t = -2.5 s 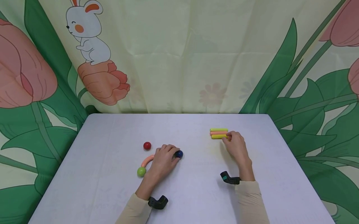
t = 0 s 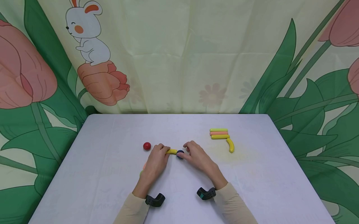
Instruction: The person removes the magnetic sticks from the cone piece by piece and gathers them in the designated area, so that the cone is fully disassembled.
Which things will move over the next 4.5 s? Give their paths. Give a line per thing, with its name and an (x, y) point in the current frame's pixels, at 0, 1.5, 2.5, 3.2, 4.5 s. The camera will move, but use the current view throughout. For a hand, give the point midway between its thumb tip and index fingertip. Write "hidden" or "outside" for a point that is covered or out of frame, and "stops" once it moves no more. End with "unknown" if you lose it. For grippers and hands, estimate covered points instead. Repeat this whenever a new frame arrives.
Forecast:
dark blue magnetic ball: (180, 153) (181, 154) (184, 152) (196, 146) (222, 142)
right hand: (182, 152) (179, 155) (183, 154) (196, 148) (223, 142)

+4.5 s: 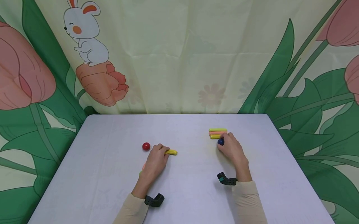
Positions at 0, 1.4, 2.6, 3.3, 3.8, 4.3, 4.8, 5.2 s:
dark blue magnetic ball: (221, 141) (234, 135) stops
right hand: (222, 142) (236, 134) (237, 135) (235, 131) (220, 132) (199, 139) (181, 154) (181, 156)

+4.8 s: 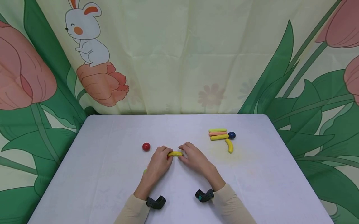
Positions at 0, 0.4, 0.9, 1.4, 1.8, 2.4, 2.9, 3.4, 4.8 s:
curved yellow magnetic stick: (176, 153) (176, 154) (179, 154) (180, 152) (191, 146) (199, 145) (215, 143) (220, 144) (225, 146)
green magnetic ball: (145, 171) hidden hidden hidden hidden hidden hidden hidden (161, 174)
right hand: (181, 154) (180, 156) (181, 156) (183, 154) (194, 148) (202, 147) (218, 145) (224, 144) (196, 147)

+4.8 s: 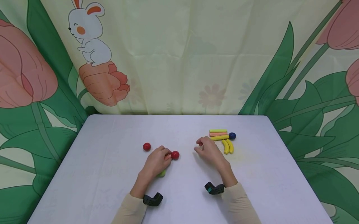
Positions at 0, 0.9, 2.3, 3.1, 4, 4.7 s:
red magnetic ball: (175, 155) (180, 156) (187, 150) (222, 135) (241, 140) (240, 141)
right hand: (197, 147) (180, 158) (187, 151) (223, 135) (242, 139) (241, 141)

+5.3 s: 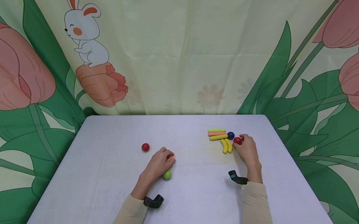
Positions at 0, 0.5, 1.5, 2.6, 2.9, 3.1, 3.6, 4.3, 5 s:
curved pink magnetic stick: (171, 158) (170, 158) (174, 157) (178, 156) (179, 154) (182, 152) (184, 155) stops
green magnetic ball: (167, 175) (167, 175) (167, 171) (170, 162) (170, 160) (172, 158) stops
right hand: (239, 140) (240, 136) (210, 139) (182, 156) (183, 156) (187, 154) (185, 157) stops

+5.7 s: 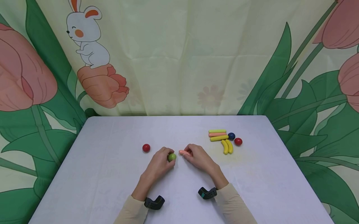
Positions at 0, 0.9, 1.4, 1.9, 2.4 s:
curved pink magnetic stick: (185, 153) (193, 147) (198, 146) (206, 144) hidden
green magnetic ball: (172, 157) (161, 148) (161, 149) (161, 149) hidden
left hand: (175, 158) (163, 149) stops
right hand: (185, 155) (196, 149) (201, 149) (209, 146) unknown

